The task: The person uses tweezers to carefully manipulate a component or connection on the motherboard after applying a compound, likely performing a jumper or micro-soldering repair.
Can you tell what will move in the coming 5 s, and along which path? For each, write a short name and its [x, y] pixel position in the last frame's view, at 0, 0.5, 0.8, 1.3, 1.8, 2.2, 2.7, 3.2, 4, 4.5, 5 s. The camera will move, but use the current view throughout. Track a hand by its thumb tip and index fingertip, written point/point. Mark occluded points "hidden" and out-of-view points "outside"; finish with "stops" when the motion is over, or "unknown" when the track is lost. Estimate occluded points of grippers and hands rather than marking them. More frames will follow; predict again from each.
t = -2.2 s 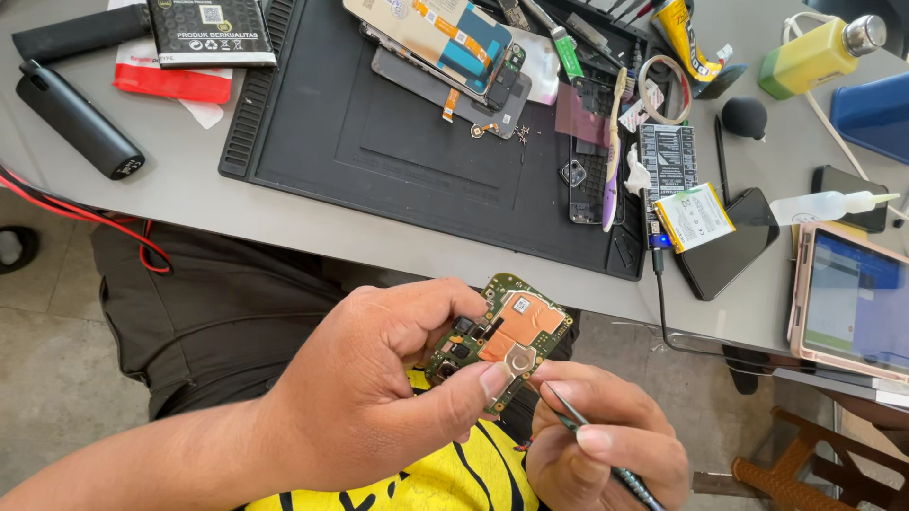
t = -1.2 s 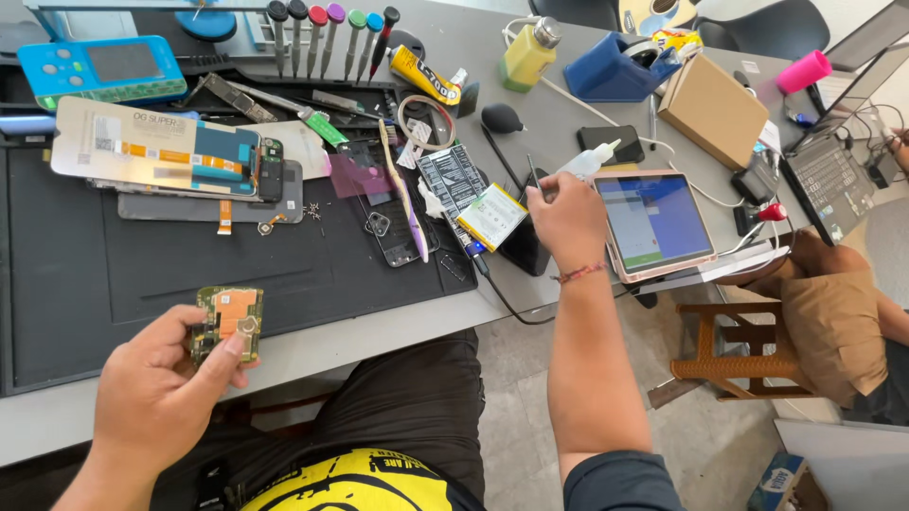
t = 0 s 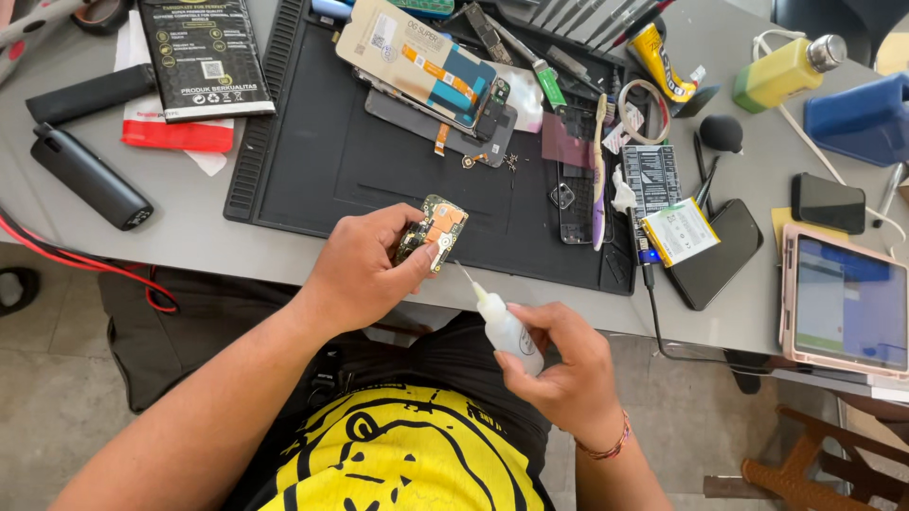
green motherboard with copper shield: [438, 231] [437, 232] [438, 233] [440, 234] [440, 233] [439, 235] [446, 236] [406, 241] [428, 239] [427, 228] [520, 350]
teal metal tweezers: [706, 186] [706, 186] [706, 186] [706, 186] [706, 186] [706, 186] [706, 186] [706, 186] [754, 187] [787, 187] [645, 458]
clear needle-tip squeeze bottle: [508, 332] [516, 328] [518, 332] [522, 338] [518, 341] [521, 339] [551, 320] [842, 245] [786, 181] stops
left hand: [431, 246]/[438, 240] [432, 247]/[432, 245] [433, 250]/[435, 244] [431, 250]/[431, 250] [433, 251]/[433, 249] [433, 251]/[433, 251] [435, 256]/[433, 245] [405, 253]/[395, 245] [422, 246]/[423, 242] [423, 237]/[425, 249] [521, 355]/[521, 363]
right hand: [504, 352]/[514, 315] [511, 340]/[516, 299] [513, 342]/[517, 303] [515, 344]/[520, 305] [512, 350]/[514, 308] [514, 348]/[515, 307] [545, 339]/[553, 296] [813, 245]/[838, 248] [690, 189]/[708, 192] [783, 172]/[789, 168] [671, 502]/[672, 466]

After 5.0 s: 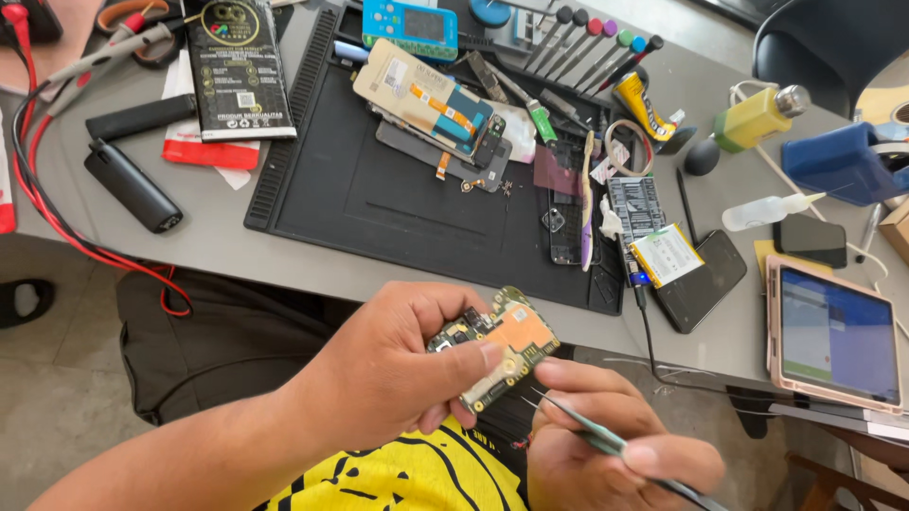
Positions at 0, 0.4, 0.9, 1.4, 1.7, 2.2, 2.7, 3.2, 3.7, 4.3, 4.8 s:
green motherboard with copper shield: [504, 345] [509, 363] stops
teal metal tweezers: [618, 447] [602, 459] [594, 454] [592, 461] [589, 463] [583, 463] [582, 464] [580, 463] [584, 455] [589, 452] [593, 455]
left hand: [505, 348]/[506, 358] [514, 365]/[508, 379] [510, 371]/[505, 382] [511, 374]/[501, 391] [512, 373]/[503, 390] [513, 372]/[503, 385] [512, 373]/[502, 387] [511, 373]/[500, 390] [509, 372]/[495, 389] [507, 370]/[498, 387] [513, 377]/[498, 393]
right hand: [633, 475]/[637, 448] [626, 487]/[644, 475] [614, 487]/[633, 470] [618, 497]/[634, 477] [613, 504]/[635, 479] [600, 494]/[630, 479] [597, 497]/[629, 476] [597, 495]/[625, 474] [601, 484]/[624, 469] [603, 482]/[624, 465] [617, 485]/[624, 465]

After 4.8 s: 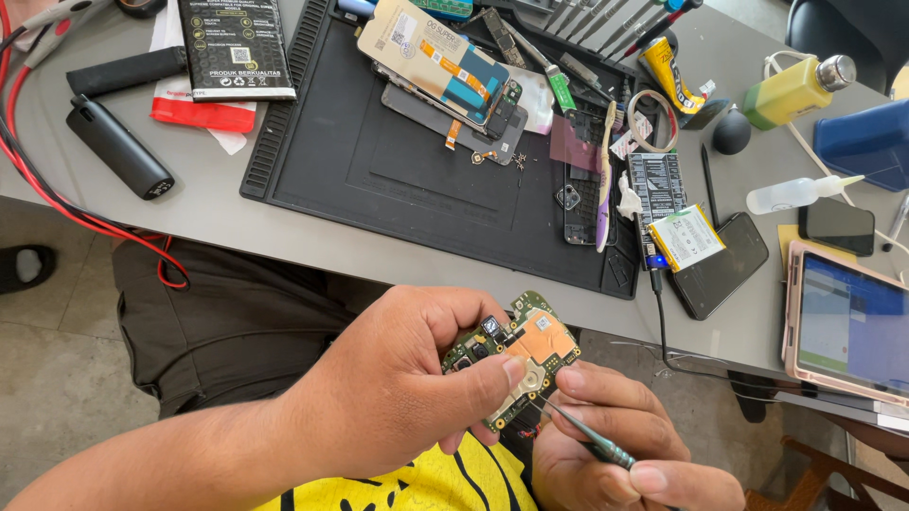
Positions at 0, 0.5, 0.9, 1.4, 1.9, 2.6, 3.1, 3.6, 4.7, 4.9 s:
green motherboard with copper shield: [520, 355] [520, 354] [517, 354] [515, 351] [512, 348] [509, 344] [488, 328] [442, 316] [472, 335] [478, 347]
teal metal tweezers: [611, 449] [612, 447] [609, 446] [600, 451] [596, 446] [579, 461] [653, 416] [528, 364] [617, 451] [626, 453]
left hand: [529, 365]/[511, 380] [524, 363]/[513, 380] [525, 364]/[513, 381] [526, 365]/[503, 384] [520, 363]/[505, 381] [511, 362]/[497, 375] [484, 347]/[466, 352] [441, 328]/[438, 338] [498, 354]/[483, 352] [501, 369]/[481, 370]
right hand: [640, 486]/[645, 461] [642, 486]/[649, 462] [636, 480]/[643, 461] [623, 487]/[611, 445] [612, 474]/[599, 441] [606, 494]/[590, 463] [609, 415]/[606, 378] [505, 333]/[515, 329] [588, 445]/[599, 418] [592, 437]/[590, 409]

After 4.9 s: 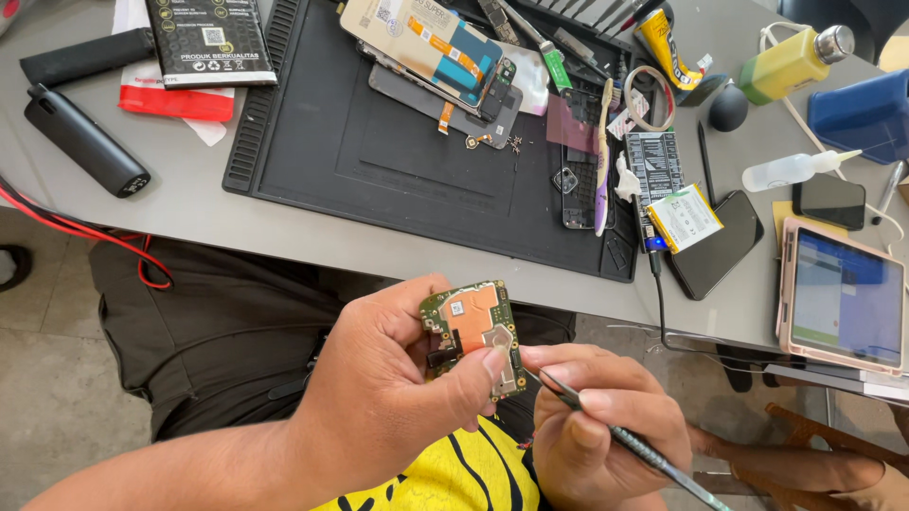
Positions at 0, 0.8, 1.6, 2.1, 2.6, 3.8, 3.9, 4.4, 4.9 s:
green motherboard with copper shield: [474, 338] [479, 347] [481, 349] [481, 349] [481, 342] [477, 373] stops
teal metal tweezers: [629, 440] [614, 449] [561, 438] [612, 430] [620, 426] [556, 470] stops
left hand: [499, 359]/[479, 361] [499, 370]/[460, 374] [511, 375]/[480, 380] [508, 372]/[477, 376] [476, 352]/[432, 368] [479, 379]/[410, 390] [475, 382]/[416, 394] [470, 388]/[411, 391] [473, 379]/[414, 388]
right hand: [594, 426]/[591, 397] [578, 437]/[579, 412] [545, 420]/[562, 419] [592, 409]/[608, 387] [560, 422]/[601, 408] [498, 456]/[539, 463] [499, 455]/[540, 460] [501, 453]/[541, 463] [490, 454]/[528, 464]

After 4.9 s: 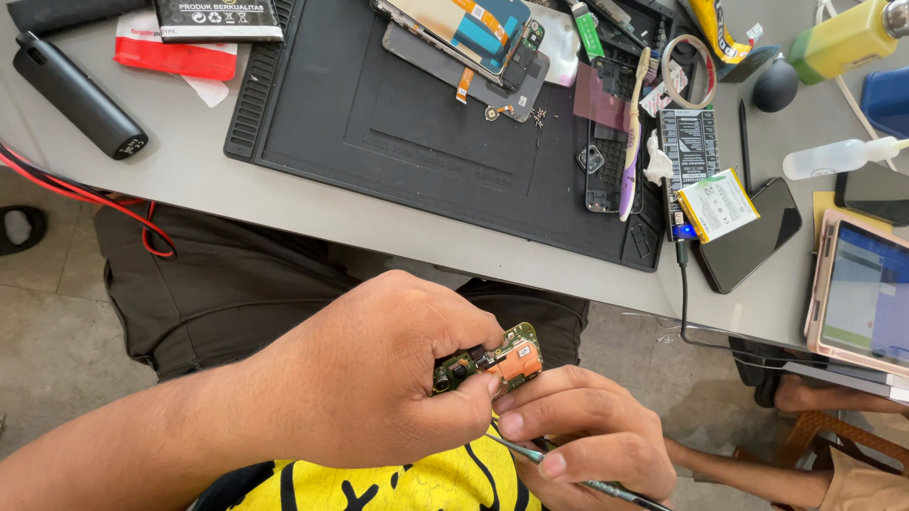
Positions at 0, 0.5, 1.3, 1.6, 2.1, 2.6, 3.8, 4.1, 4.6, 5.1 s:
green motherboard with copper shield: [496, 362] [455, 260] [422, 190] [428, 193] [432, 193] [433, 205] stops
teal metal tweezers: [582, 476] [689, 326] [736, 167] [733, 129] stops
cream and purple toothbrush: [633, 135] [633, 135] [633, 135] [624, 131] [645, 182] [486, 298] [503, 277] [469, 307] [512, 284] [502, 289]
left hand: [492, 370]/[429, 377] [458, 268]/[481, 250] [422, 199]/[405, 209] [424, 198]/[414, 207] [431, 198]/[403, 221] [431, 210]/[396, 228] [432, 210]/[406, 231] [431, 206]/[396, 227] [432, 206]/[400, 227] [430, 207]/[405, 227]
right hand: [506, 449]/[547, 463] [607, 295]/[651, 276] [723, 160]/[741, 171] [620, 149]/[635, 167] [657, 236]/[637, 252] [516, 319]/[507, 312] [525, 299]/[525, 279] [496, 320]/[493, 297] [534, 299]/[536, 281] [526, 305]/[531, 286]

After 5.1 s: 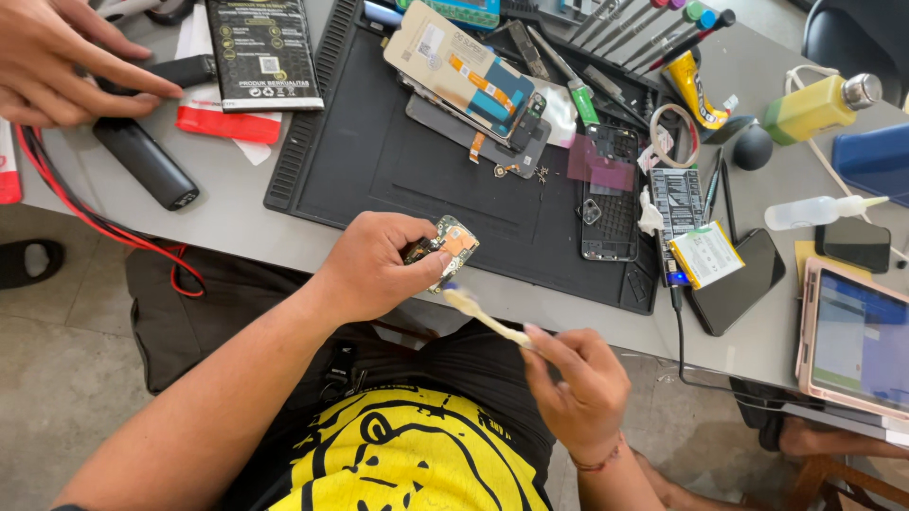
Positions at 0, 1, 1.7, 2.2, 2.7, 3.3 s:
green motherboard with copper shield: [445, 248] [443, 250] [434, 246] [434, 248] [453, 271] [511, 220]
cream and purple toothbrush: [507, 331] [487, 334] [715, 224] [676, 197] [683, 208] [683, 208]
left hand: [442, 254]/[419, 273] [440, 255]/[401, 267] [431, 255]/[427, 262] [435, 253]/[409, 268] [457, 267]/[457, 250] [216, 178]/[108, 139]
right hand: [529, 346]/[534, 329] [510, 346]/[509, 327] [719, 260]/[710, 251] [666, 231]/[666, 222] [473, 263]/[476, 268] [541, 222]/[540, 220]

